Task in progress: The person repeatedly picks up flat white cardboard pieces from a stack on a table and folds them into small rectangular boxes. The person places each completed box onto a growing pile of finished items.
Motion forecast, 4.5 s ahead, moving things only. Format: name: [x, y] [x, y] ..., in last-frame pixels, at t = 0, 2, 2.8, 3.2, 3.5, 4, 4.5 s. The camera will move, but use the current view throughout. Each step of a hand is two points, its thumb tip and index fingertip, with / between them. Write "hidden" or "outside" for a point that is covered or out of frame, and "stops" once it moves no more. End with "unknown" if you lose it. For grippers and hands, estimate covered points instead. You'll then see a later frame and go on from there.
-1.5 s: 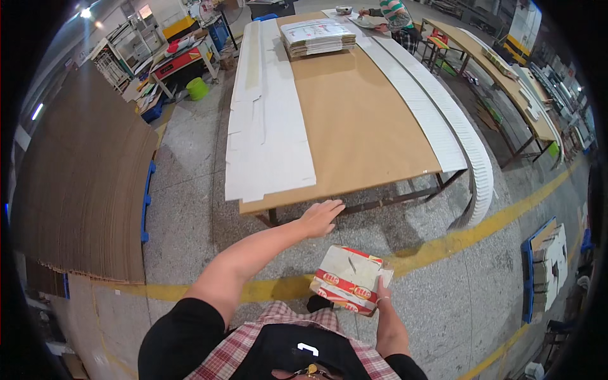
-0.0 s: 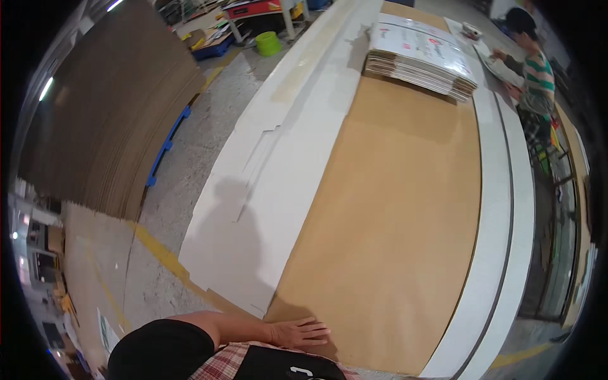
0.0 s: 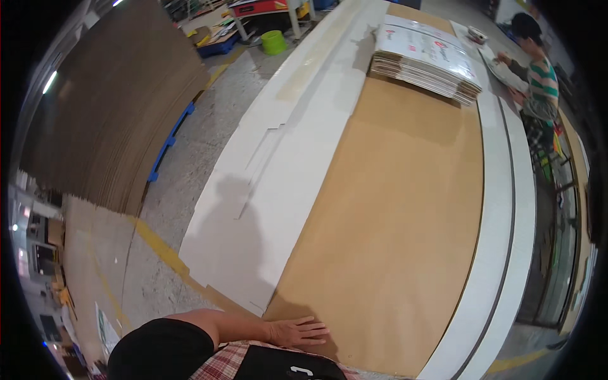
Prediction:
red and white cardboard box blank: hidden [232, 251] [331, 321] [344, 331] [343, 331] [338, 332] [345, 331]
left hand: [306, 351]/[326, 340] [186, 247]/[188, 247] [310, 352]/[325, 329] [317, 348]/[332, 339] [328, 343]/[332, 338] [312, 335]/[326, 326] [325, 345]/[337, 336]
right hand: [332, 358]/[339, 348] [319, 309]/[328, 288] [383, 348]/[370, 345] [371, 370]/[377, 359] [378, 352]/[399, 342] [341, 359]/[339, 352] [347, 357]/[346, 350]

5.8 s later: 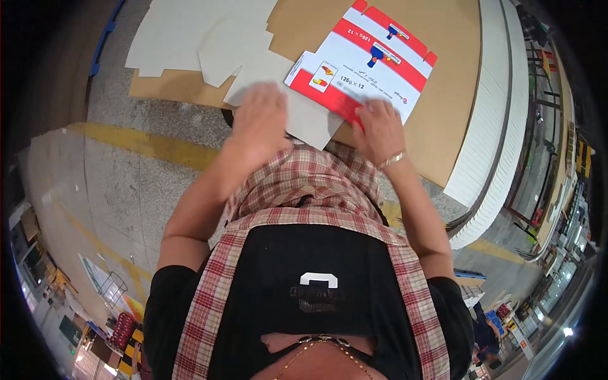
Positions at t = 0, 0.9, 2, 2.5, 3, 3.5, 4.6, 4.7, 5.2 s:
red and white cardboard box blank: [344, 84] [354, 92] [379, 106] [392, 110] [394, 111] [394, 108] outside outside outside
left hand: [291, 145]/[292, 101] [283, 86]/[282, 66] [275, 74]/[262, 60] [322, 125]/[345, 103] [328, 120]/[345, 96] [344, 100]/[346, 71] [322, 108]/[335, 84] [324, 108]/[337, 84] [322, 116]/[335, 91]
right hand: [355, 127]/[350, 99] [348, 139]/[351, 116] [364, 154]/[370, 117] [362, 150]/[353, 126] [359, 148]/[351, 130] [359, 149]/[350, 130] outside outside outside

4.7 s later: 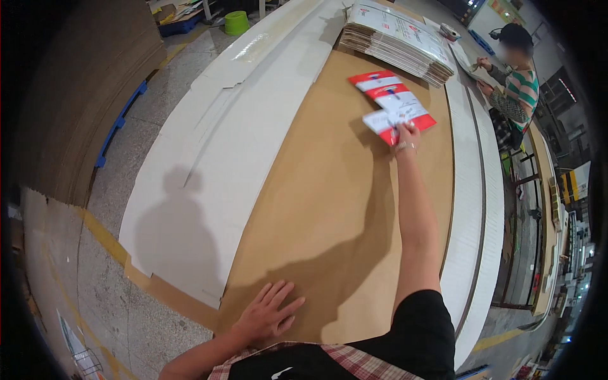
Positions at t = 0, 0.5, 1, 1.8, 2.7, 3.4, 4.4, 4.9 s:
red and white cardboard box blank: [392, 106] [393, 75] stops
red and white cardboard box blank: hidden hidden hidden [185, 217] [295, 303] [343, 301] [338, 311] [330, 287]
left hand: [291, 318]/[302, 300] [290, 324]/[300, 305] [285, 301]/[293, 289] [140, 223]/[141, 224] [291, 374]/[296, 353] [305, 334]/[318, 329] [308, 344]/[323, 327] [276, 334]/[273, 299]
right hand: [392, 119]/[400, 118] [364, 103]/[373, 93] [310, 271]/[306, 247] [354, 304]/[358, 284] [336, 348]/[331, 338] [330, 336]/[335, 327] [334, 335]/[331, 332] [321, 322]/[325, 302]

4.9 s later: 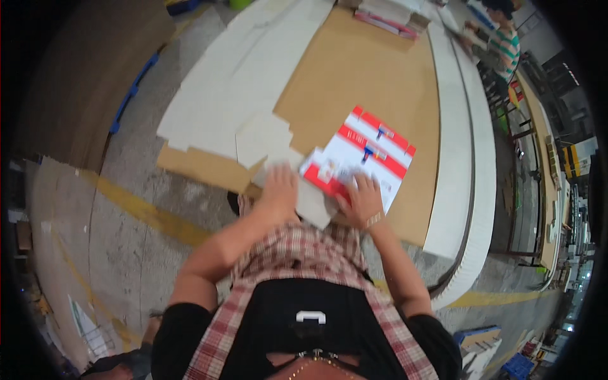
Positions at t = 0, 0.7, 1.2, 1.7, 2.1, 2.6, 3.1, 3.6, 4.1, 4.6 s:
red and white cardboard box blank: [347, 166] [351, 175] [358, 185] [370, 179] [367, 187] [364, 182] [370, 187] [370, 185] [375, 132] [381, 48]
left hand: [299, 221]/[297, 181] [290, 215]/[296, 187] [299, 216]/[316, 205] [314, 184]/[307, 177] [289, 206]/[300, 194] [282, 162]/[271, 148] [317, 199]/[330, 179] [323, 198]/[331, 173] [322, 149]/[315, 125] [321, 184]/[326, 162]
right hand: [341, 207]/[343, 186] [339, 212]/[334, 192] [354, 220]/[348, 201] [361, 221]/[356, 203] [349, 219]/[355, 199] [351, 220]/[350, 200] [346, 222]/[334, 210] [344, 221]/[339, 201] [398, 171]/[393, 155] [394, 61]/[399, 58]

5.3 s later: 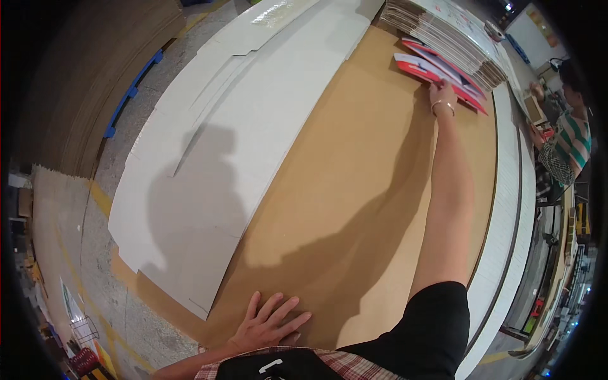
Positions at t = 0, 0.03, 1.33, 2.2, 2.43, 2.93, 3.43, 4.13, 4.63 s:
red and white cardboard box blank: [437, 79] [439, 81] [457, 91] stops
red and white cardboard box blank: hidden hidden [160, 260] [215, 296] [279, 321] [329, 333] [336, 334] [332, 341] [339, 357]
left hand: [296, 335]/[308, 315] [296, 335]/[308, 315] [148, 246]/[124, 235] [224, 326]/[217, 322] [263, 364]/[264, 344] [294, 335]/[299, 325] [277, 322]/[300, 315] [293, 346]/[316, 343] [299, 365]/[321, 356]
right hand: [426, 83]/[439, 79] [427, 86]/[440, 81] [358, 338]/[368, 323] [241, 345]/[220, 338] [317, 359]/[308, 350] [360, 359]/[388, 354] [306, 358]/[307, 354] [305, 354]/[296, 356] [334, 360]/[344, 357]

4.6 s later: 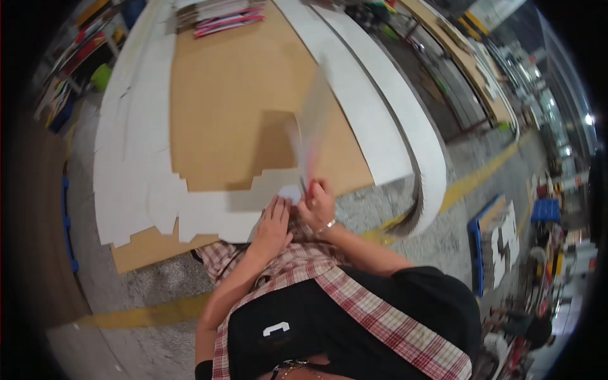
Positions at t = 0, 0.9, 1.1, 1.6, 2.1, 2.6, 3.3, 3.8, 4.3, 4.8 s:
red and white cardboard box blank: [290, 185] [257, 188] [260, 187] [272, 182] [272, 185] [271, 183] [274, 179] [276, 179] [274, 179] [273, 167]
left hand: [290, 234]/[285, 203] [225, 243]/[222, 220] [222, 242]/[223, 232] [217, 222]/[212, 207] [182, 229]/[174, 216] [186, 223]/[189, 217] [244, 230]/[244, 205] [248, 224]/[242, 201] [254, 219]/[242, 195] [241, 169]/[225, 155]
right hand: [298, 198]/[300, 188] [263, 227]/[249, 210] [269, 225]/[255, 206] [273, 224]/[264, 208] [280, 226]/[269, 206] [282, 223]/[264, 209] [282, 222]/[261, 219] [283, 224]/[263, 222] [280, 223]/[261, 210] [288, 212]/[265, 202]

